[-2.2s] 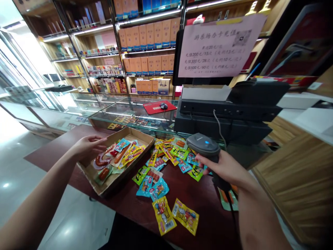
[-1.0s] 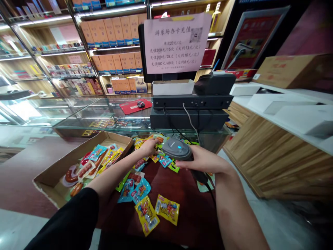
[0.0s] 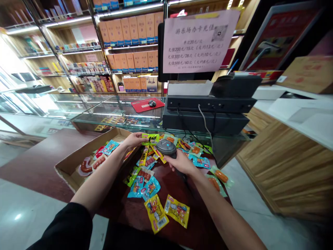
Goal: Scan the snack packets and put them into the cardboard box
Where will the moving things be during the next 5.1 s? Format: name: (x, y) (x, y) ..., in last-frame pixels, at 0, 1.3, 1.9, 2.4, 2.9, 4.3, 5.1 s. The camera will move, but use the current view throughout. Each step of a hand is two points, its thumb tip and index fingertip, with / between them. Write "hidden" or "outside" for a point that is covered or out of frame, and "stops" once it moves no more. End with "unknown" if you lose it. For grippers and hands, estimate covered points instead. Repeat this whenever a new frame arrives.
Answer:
gray barcode scanner: (167, 149) (167, 148) (178, 143) (190, 141) (189, 141) (164, 153) (164, 153)
green sausage snack packet: (150, 139) (106, 138) (111, 146) (115, 153) stops
green sausage snack packet: hidden hidden hidden (170, 139) (169, 141) (145, 143) (135, 138)
left hand: (151, 141)/(149, 137) (102, 135)/(102, 133) (149, 136)/(148, 137) (164, 141)/(162, 137) (167, 143)/(170, 140) (143, 144)/(143, 142) (131, 140)/(130, 137)
right hand: (163, 157)/(167, 160) (161, 156)/(165, 158) (172, 150)/(177, 154) (184, 148)/(187, 149) (183, 149)/(186, 152) (158, 164)/(163, 163) (159, 164)/(163, 162)

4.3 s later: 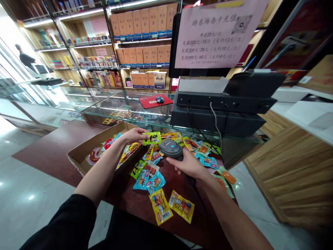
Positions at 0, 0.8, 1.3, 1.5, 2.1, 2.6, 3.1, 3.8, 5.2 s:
gray barcode scanner: (172, 149) (172, 149) (175, 147) (182, 144) (192, 140) (190, 141) (188, 143) (186, 143) (178, 147)
green sausage snack packet: (152, 138) (142, 133) (111, 145) stops
long yellow snack packet: hidden hidden hidden hidden (169, 151) (167, 151) (169, 145) (161, 136) (114, 161)
left hand: (151, 139)/(150, 137) (139, 134)/(139, 131) (106, 134)/(107, 132) (131, 134)/(131, 133) (170, 147)/(165, 145) (168, 146)/(158, 148) (168, 153)/(164, 145) (158, 139)/(158, 136) (102, 146)/(104, 144)
right hand: (166, 159)/(170, 159) (167, 159)/(170, 158) (170, 155)/(175, 158) (176, 152)/(182, 155) (186, 148)/(189, 149) (184, 149)/(186, 149) (182, 150)/(183, 149) (180, 152)/(180, 148) (172, 155)/(178, 158)

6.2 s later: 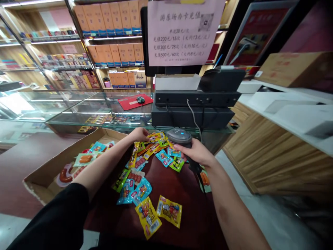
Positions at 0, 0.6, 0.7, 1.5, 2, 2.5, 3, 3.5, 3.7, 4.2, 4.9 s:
gray barcode scanner: (180, 138) (177, 139) (176, 139) (162, 149) (162, 150) (162, 149) (159, 151) (163, 148) (170, 144) (180, 138) (177, 141)
long yellow snack packet: (155, 136) (154, 137) (155, 136) (137, 140) (138, 141) (136, 140) (91, 148) (76, 176) stops
left hand: (151, 141)/(149, 137) (149, 142)/(147, 140) (150, 140)/(147, 138) (124, 141)/(124, 138) (125, 142)/(125, 140) (122, 141)/(123, 139) (68, 155)/(72, 151) (93, 150)/(94, 146) (124, 146)/(125, 142) (155, 151)/(153, 149) (151, 155)/(151, 153)
right hand: (174, 147)/(176, 147) (171, 148)/(174, 148) (171, 148)/(173, 149) (157, 160)/(159, 155) (157, 161)/(159, 158) (157, 160)/(160, 157) (154, 162)/(160, 160) (158, 160)/(164, 159) (165, 155)/(170, 156) (173, 149)/(176, 150) (171, 151)/(174, 151)

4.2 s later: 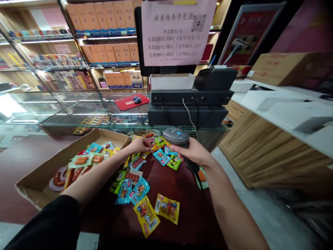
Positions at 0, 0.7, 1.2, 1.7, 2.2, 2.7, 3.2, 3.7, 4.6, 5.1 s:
gray barcode scanner: (176, 137) (173, 139) (172, 140) (170, 141) (157, 149) (151, 152) (152, 152) (151, 152) (168, 144) (166, 145)
long yellow snack packet: (155, 147) (153, 147) (156, 160) (157, 159) (129, 144) (128, 145) (129, 145) (87, 148) stops
long yellow snack packet: hidden hidden hidden hidden hidden hidden hidden (132, 142) (147, 146) (146, 142)
left hand: (152, 151)/(151, 149) (148, 155)/(149, 153) (152, 155)/(159, 152) (148, 161)/(152, 151) (122, 151)/(123, 145) (120, 151)/(121, 145) (120, 151)/(122, 145) (78, 151)/(78, 145) (142, 157)/(144, 147) (140, 148)/(140, 145)
right hand: (170, 148)/(173, 148) (168, 149)/(170, 149) (166, 150)/(170, 152) (165, 152)/(167, 149) (153, 161)/(156, 158) (146, 162)/(150, 161) (147, 161)/(151, 161) (145, 161)/(150, 163) (161, 150)/(165, 152) (159, 151)/(165, 155)

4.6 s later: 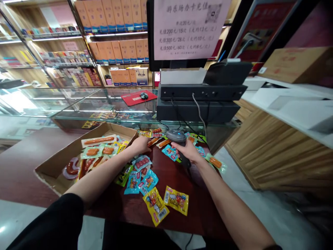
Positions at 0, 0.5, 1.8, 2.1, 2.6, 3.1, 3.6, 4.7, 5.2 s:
gray barcode scanner: (177, 138) (175, 139) (164, 146) (164, 146) (164, 145) (168, 143) (178, 137) (173, 141) (161, 147)
long yellow snack packet: (155, 140) (154, 136) (137, 138) (137, 137) (112, 143) (77, 152) stops
long yellow snack packet: hidden hidden hidden hidden hidden hidden (161, 138) (148, 138) (134, 143)
left hand: (150, 150)/(152, 142) (149, 142)/(148, 139) (130, 134)/(126, 133) (129, 134)/(126, 133) unknown
right hand: (171, 143)/(174, 146) (169, 144)/(174, 149) (158, 154)/(163, 157) (158, 154)/(163, 157) (158, 154)/(163, 157) (162, 151)/(166, 152) (172, 143)/(175, 147) (167, 147)/(172, 151) (155, 157)/(161, 159)

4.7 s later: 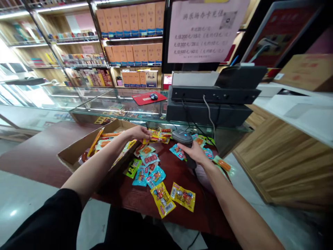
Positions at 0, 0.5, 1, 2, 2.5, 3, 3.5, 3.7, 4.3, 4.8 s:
gray barcode scanner: (183, 139) (171, 144) (171, 144) (171, 144) (173, 143) (183, 137) (182, 139) (182, 139) (180, 140) (179, 141)
long yellow snack packet: (158, 135) (143, 139) (144, 139) (123, 127) (117, 130) (111, 133) stops
small yellow snack packet: hidden hidden hidden (153, 133) (153, 133) (153, 133) (153, 133) (153, 133) (159, 129) (159, 133)
left hand: (152, 140)/(151, 138) (132, 140)/(134, 139) (132, 140)/(134, 140) (112, 131)/(113, 129) (111, 132)/(113, 130) (163, 140)/(161, 136) (161, 150)/(160, 144) (159, 143)/(158, 141) (160, 131)/(156, 130) (160, 132)/(156, 131)
right hand: (177, 144)/(180, 149) (165, 153)/(169, 156) (165, 153)/(170, 156) (166, 152)/(170, 155) (167, 151)/(171, 154) (177, 144)/(180, 148) (177, 144)/(180, 149) (176, 145)/(179, 149) (173, 146)/(177, 149) (173, 147)/(176, 149)

